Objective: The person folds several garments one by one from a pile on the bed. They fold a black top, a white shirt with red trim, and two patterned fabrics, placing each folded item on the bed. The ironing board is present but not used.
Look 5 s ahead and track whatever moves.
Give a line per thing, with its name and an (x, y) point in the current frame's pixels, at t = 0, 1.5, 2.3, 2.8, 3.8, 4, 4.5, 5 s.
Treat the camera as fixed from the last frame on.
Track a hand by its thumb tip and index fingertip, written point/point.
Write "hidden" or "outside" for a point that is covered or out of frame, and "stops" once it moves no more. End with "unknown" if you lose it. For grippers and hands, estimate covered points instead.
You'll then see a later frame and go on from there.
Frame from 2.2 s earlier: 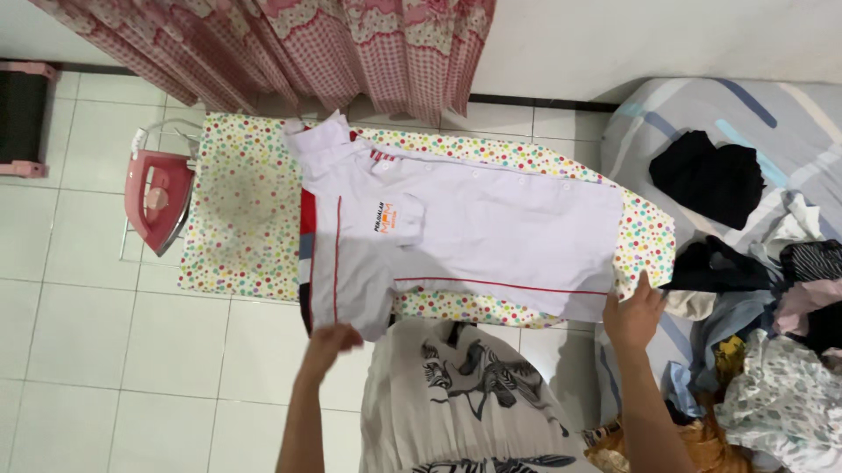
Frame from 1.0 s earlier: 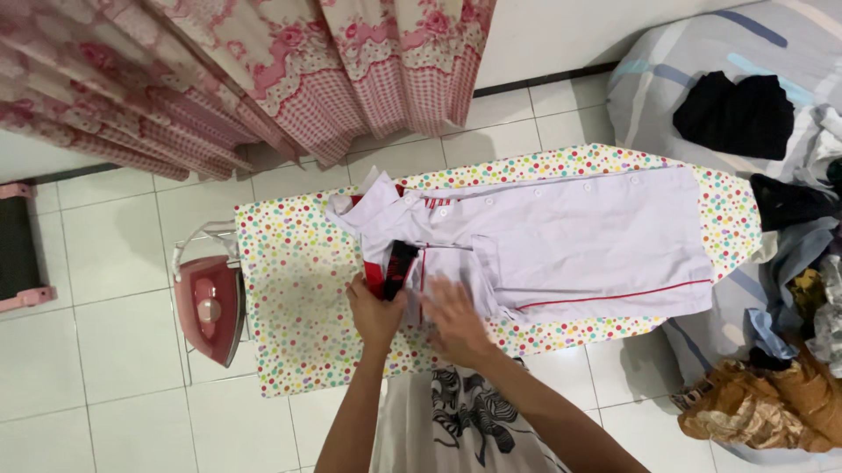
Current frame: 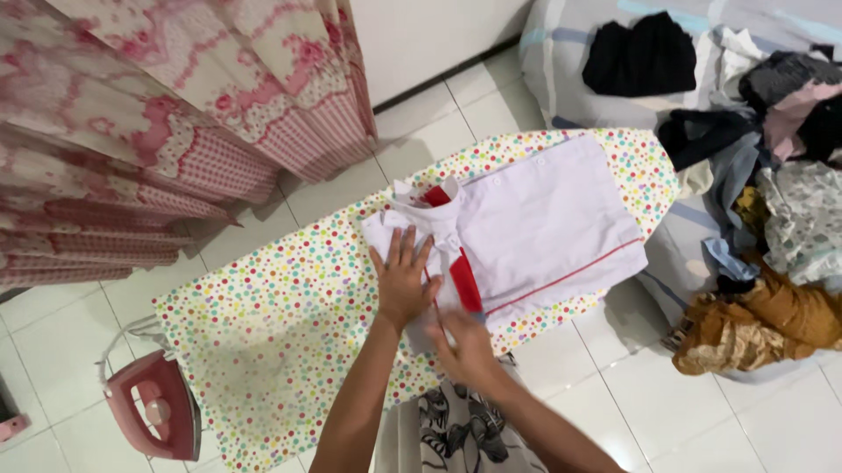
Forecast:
white shirt with red trim: (507, 243) (585, 229) (579, 246) (656, 265) outside outside outside outside
folded black top: (639, 56) (639, 56) (639, 56) (639, 56) (639, 56) (639, 56) (701, 83) (649, 69)
left hand: (441, 278)/(430, 239) (605, 260)/(589, 218) (536, 213)/(503, 181) (590, 213)/(581, 216) (706, 132)/(692, 143) (686, 139)/(677, 151) (726, 73)/(701, 68) (654, 107)/(634, 113)
right hand: (430, 326)/(432, 317) (621, 213)/(589, 222) (609, 286)/(613, 293) (729, 298)/(687, 282) outside outside outside outside

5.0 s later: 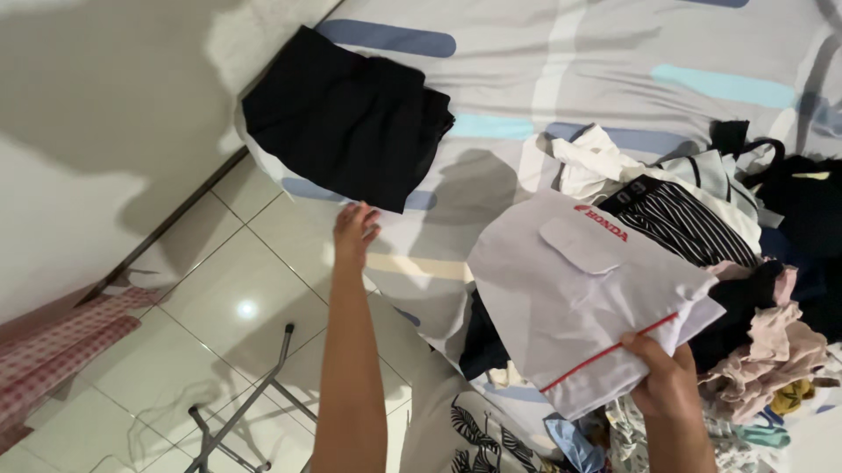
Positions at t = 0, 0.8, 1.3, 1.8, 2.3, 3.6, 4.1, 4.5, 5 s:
white shirt with red trim: (588, 300) (573, 294) (590, 288) (473, 252) (449, 226) stops
folded black top: (347, 118) (289, 87) (352, 112) stops
orange batik top: hidden hidden hidden hidden hidden outside outside outside (494, 379)
white printed garment with teal trim: (629, 436) (629, 436) (629, 436) (629, 436) (629, 436) (757, 445) (801, 375) (757, 413) (785, 405)
left hand: (367, 202)/(355, 199) (288, 104)/(300, 80) (436, 165)/(425, 163) (393, 289)/(382, 263) (410, 300)/(396, 286) outside/(649, 432) (725, 395)/(731, 360) outside/(678, 407) (465, 340)/(468, 333)
right hand: (630, 338)/(636, 305) (622, 334)/(623, 305) (622, 333)/(630, 303) (540, 230)/(536, 202) (562, 317)/(574, 300) outside outside outside outside

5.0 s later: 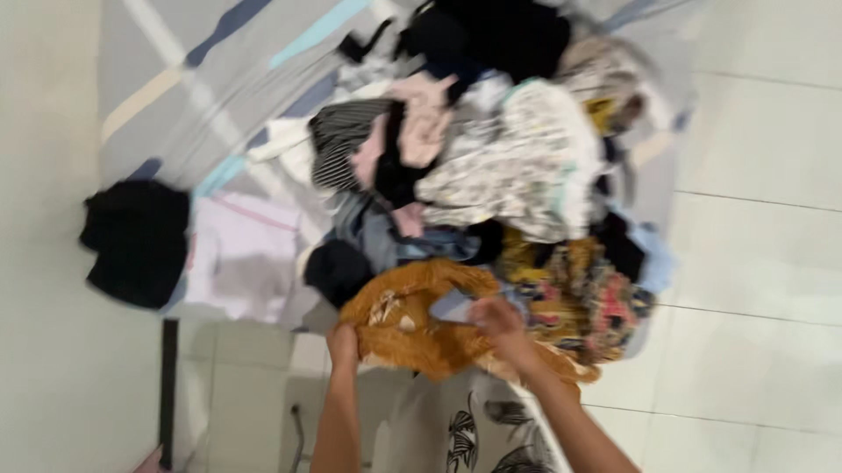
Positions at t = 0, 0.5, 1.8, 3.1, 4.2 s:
orange batik top: (428, 322) (438, 266) (427, 285) outside outside
white printed garment with teal trim: (520, 164) (505, 106) outside stops
left hand: (352, 319)/(359, 312) (375, 219)/(373, 211) (409, 360)/(412, 321) outside outside
right hand: (478, 316)/(476, 317) (496, 137)/(503, 90) (440, 277)/(459, 249) outside outside

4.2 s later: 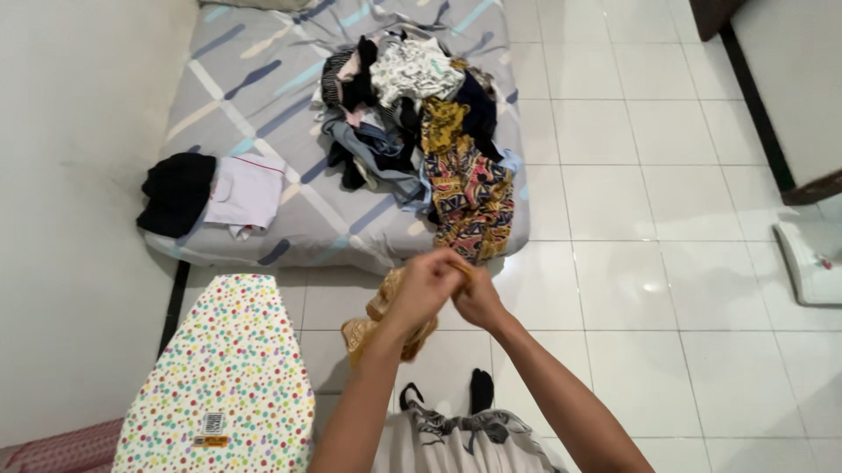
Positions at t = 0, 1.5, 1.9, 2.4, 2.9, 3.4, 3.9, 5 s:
orange batik top: (392, 318) (544, 269) (501, 308) (532, 284) (493, 277) (536, 275) (441, 271) (444, 304)
left hand: (455, 276)/(463, 270) (483, 343)/(485, 315) (529, 378)/(539, 362) (424, 435)/(415, 425) (563, 447)/(579, 448) (450, 304)/(459, 292) (352, 270)/(362, 250) (370, 289)/(381, 269)
right hand: (454, 282)/(437, 270) (480, 271)/(472, 271) (478, 276)/(469, 275) (482, 256)/(473, 254) (521, 259)/(511, 258) (548, 256)/(537, 254) (497, 251)/(486, 251) (531, 259)/(518, 259)

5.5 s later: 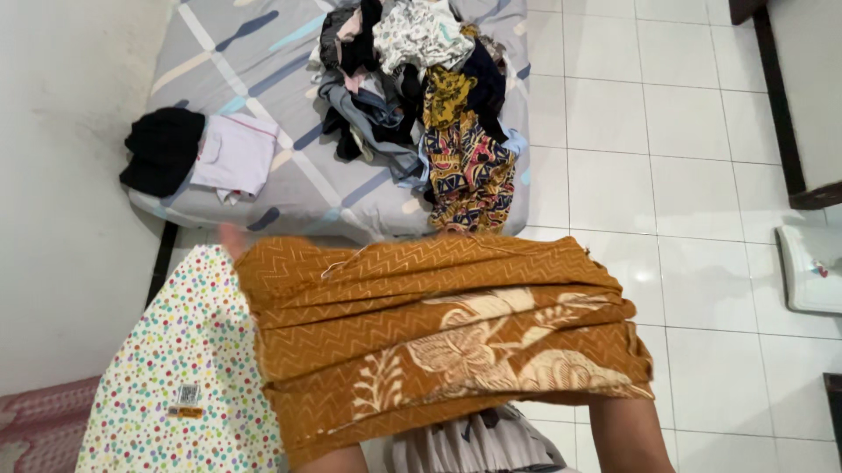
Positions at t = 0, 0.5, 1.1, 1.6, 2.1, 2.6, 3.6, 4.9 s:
orange batik top: (441, 335) (452, 311) (417, 327) (461, 220) (451, 164) (448, 314) (439, 291) (408, 302)
left hand: (252, 246)/(262, 217) (290, 222)/(300, 211) (362, 281)/(379, 275) (297, 244)/(280, 212) (264, 193)/(307, 196) (339, 290)/(344, 290) (301, 276)/(297, 265) (284, 267)/(287, 263)
right hand: (569, 231)/(555, 229) (551, 234)/(542, 234) (535, 241)/(519, 242) (681, 190)/(661, 188) (631, 156)/(614, 149) (584, 253)/(573, 259) (597, 227)/(596, 220) (540, 261)/(543, 266)

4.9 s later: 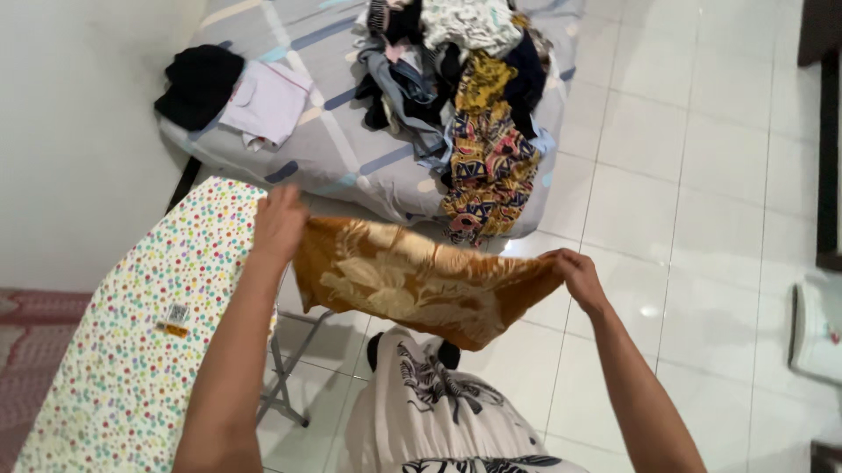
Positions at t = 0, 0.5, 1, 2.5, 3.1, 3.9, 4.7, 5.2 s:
orange batik top: (414, 280) (266, 238) (191, 354) (194, 322) (230, 326) (246, 328) (243, 356) (227, 272)
left hand: (302, 223)/(305, 220) (5, 227)/(14, 215) (250, 466)/(227, 444) (190, 462)/outside outside (140, 448)/(141, 461) outside (222, 333)/(206, 312)
right hand: (554, 265)/(555, 270) (396, 325)/(388, 322) outside (249, 208)/(267, 186) (328, 218)/(326, 216) (209, 209)/(222, 200) (273, 251)/(247, 246) (228, 304)/(222, 318)

